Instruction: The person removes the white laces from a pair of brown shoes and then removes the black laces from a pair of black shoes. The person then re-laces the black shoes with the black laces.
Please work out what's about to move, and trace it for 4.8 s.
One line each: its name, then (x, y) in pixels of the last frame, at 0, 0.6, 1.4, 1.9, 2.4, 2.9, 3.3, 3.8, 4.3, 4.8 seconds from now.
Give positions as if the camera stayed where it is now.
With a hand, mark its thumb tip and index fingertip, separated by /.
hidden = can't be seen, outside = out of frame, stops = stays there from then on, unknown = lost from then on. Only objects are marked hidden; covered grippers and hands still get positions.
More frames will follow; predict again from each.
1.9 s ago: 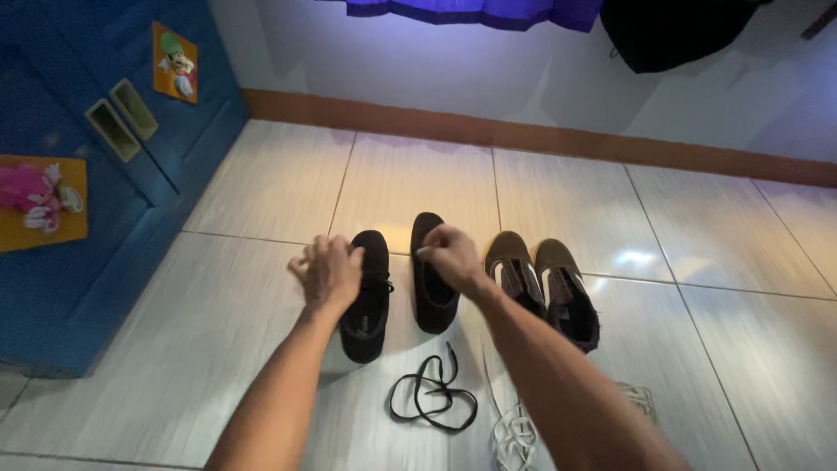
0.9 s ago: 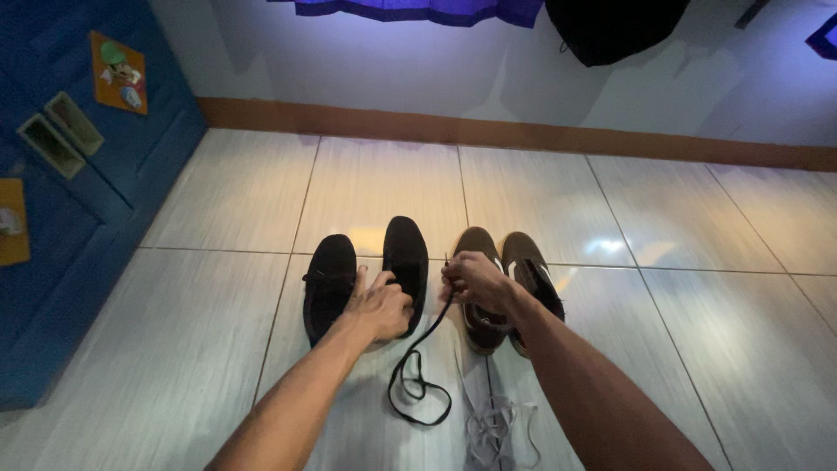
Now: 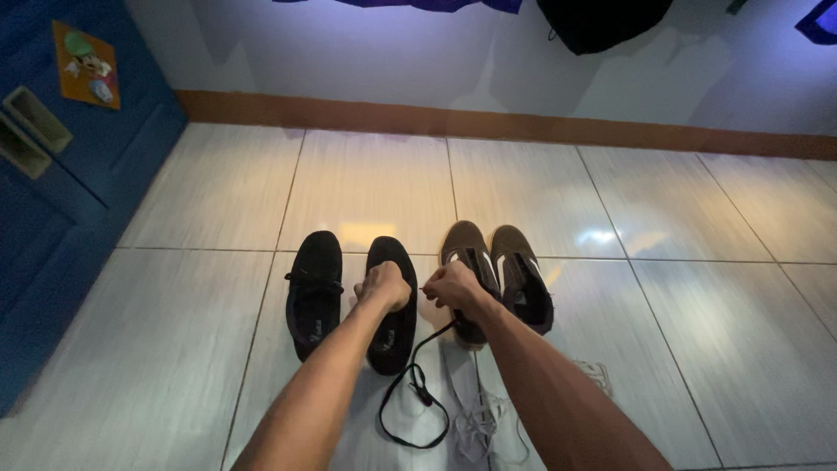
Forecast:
black shoelace: (415, 386) (418, 387) (420, 388) (420, 391) (424, 392) (439, 374) (425, 389) stops
left hand: (400, 291)/(396, 285) (398, 291)/(403, 288) (408, 283)/(409, 284) (403, 286)/(396, 268) (397, 276)/(392, 262) (392, 308)/(409, 291) (378, 283)/(371, 287) (369, 294)/(372, 282) (373, 305)/(365, 275) (379, 301)/(364, 271)
right hand: (426, 288)/(428, 293) (419, 289)/(423, 294) (423, 293)/(423, 294) (412, 282)/(413, 277) (408, 278)/(410, 273) (408, 194)/(404, 195) (397, 270)/(394, 272) (394, 289)/(390, 285) (394, 290)/(395, 290) (388, 294)/(393, 294)

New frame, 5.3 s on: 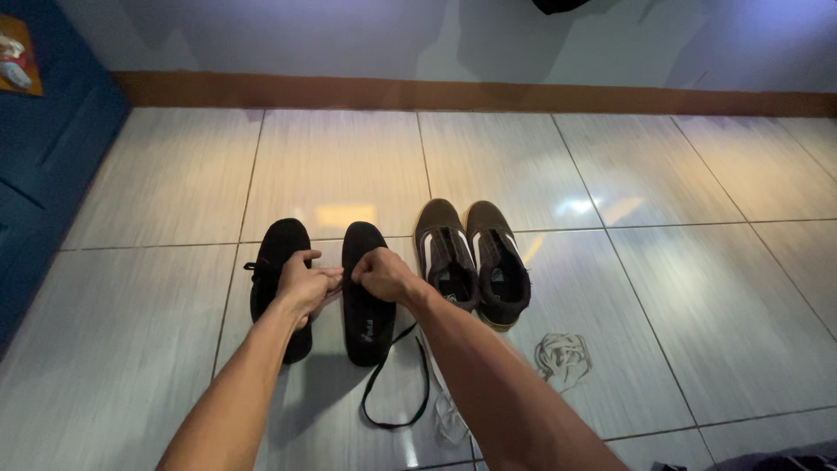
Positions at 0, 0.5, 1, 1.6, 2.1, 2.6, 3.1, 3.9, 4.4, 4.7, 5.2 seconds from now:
black shoelace: (396, 372) (397, 373) (396, 375) (399, 374) (393, 336) (324, 274) (364, 277) (396, 226) (410, 196) (427, 197) (403, 244)
left hand: (334, 278)/(320, 254) (339, 283)/(320, 254) (341, 278)/(333, 265) (338, 275)/(325, 255) (237, 201)/(211, 182) (190, 138)/(169, 113) (332, 75)/(322, 66) (357, 90)/(363, 79) (391, 280)/(389, 270) (400, 284)/(400, 272) (369, 253)/(330, 234)
right hand: (361, 276)/(355, 278) (356, 273)/(355, 276) (361, 278)/(357, 279) (362, 282)/(369, 263) (384, 290)/(398, 257) (383, 282)/(399, 276) (402, 109)/(381, 102) (407, 55)/(397, 68) (451, 43)/(436, 48) (475, 34)/(458, 43) (386, 163)/(371, 160)

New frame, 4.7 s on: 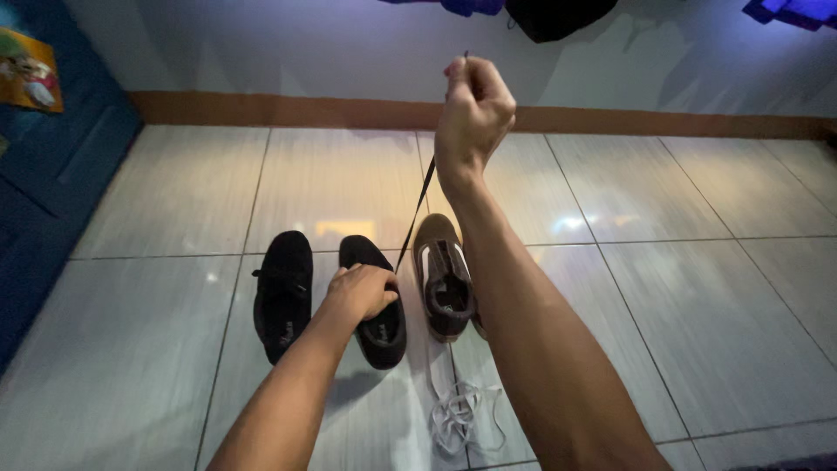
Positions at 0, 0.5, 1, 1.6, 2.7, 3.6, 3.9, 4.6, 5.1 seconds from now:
black shoelace: (418, 209) (397, 255) (340, 278) stops
left hand: (394, 294)/(394, 283) (365, 263)/(329, 245) (352, 294)/(347, 288) (351, 299)/(349, 284) (350, 288)/(352, 294) (346, 297)/(350, 289) (348, 297)/(351, 289) (350, 295)/(346, 288) (355, 294)/(348, 285)
right hand: (462, 67)/(447, 74) (382, 179)/(368, 177) (360, 274)/(360, 276) (370, 282)/(368, 279) stops

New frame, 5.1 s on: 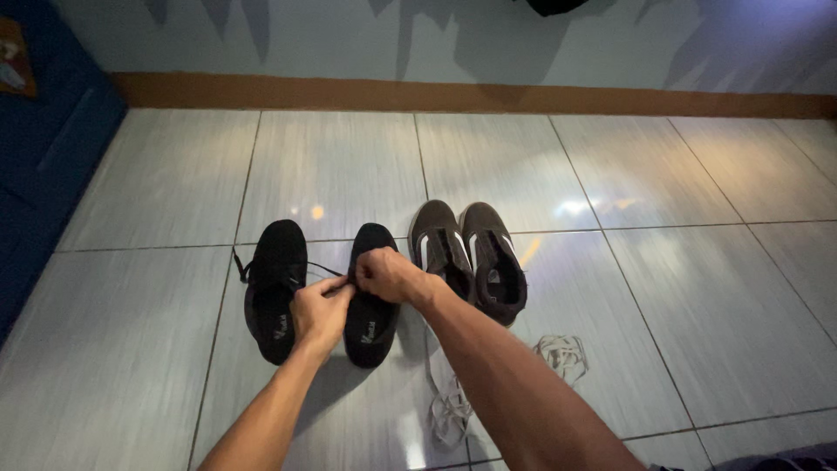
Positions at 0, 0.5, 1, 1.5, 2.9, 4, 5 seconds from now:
black shoelace: (333, 272) (333, 274) (322, 275) (325, 276) (330, 282) (322, 283) (378, 284)
left hand: (352, 288)/(345, 278) (352, 288)/(346, 276) (352, 286)/(343, 278) (345, 289)/(340, 286) (344, 296)/(345, 292) (335, 307)/(340, 292) (357, 301)/(344, 288)
right hand: (364, 278)/(363, 277) (363, 281)/(364, 278) (362, 281)/(362, 278) (376, 274)/(376, 274) (384, 274)/(377, 277) (363, 290)/(361, 285) (404, 222)/(396, 223)

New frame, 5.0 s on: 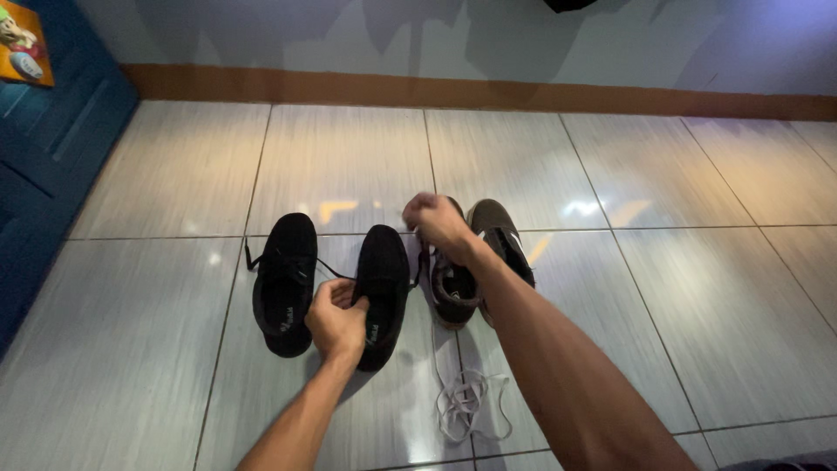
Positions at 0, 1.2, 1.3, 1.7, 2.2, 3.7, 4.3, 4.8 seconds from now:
black shoelace: (386, 280) (341, 276) (341, 276) (343, 274) (341, 275) (343, 273) (347, 277) (346, 280)
left hand: (364, 296)/(352, 283) (364, 289)/(353, 277) (364, 289)/(353, 278) (363, 291)/(354, 276) (361, 291)/(353, 278) (360, 292)/(354, 279) (365, 297)/(358, 304) (357, 296)/(353, 288)
right hand: (412, 218)/(405, 218) (374, 278)/(379, 279) (373, 280)/(378, 281) (372, 287)/(378, 287) (373, 283)/(377, 283) (369, 283)/(375, 280) (375, 285)/(372, 287) (366, 288)/(368, 290)

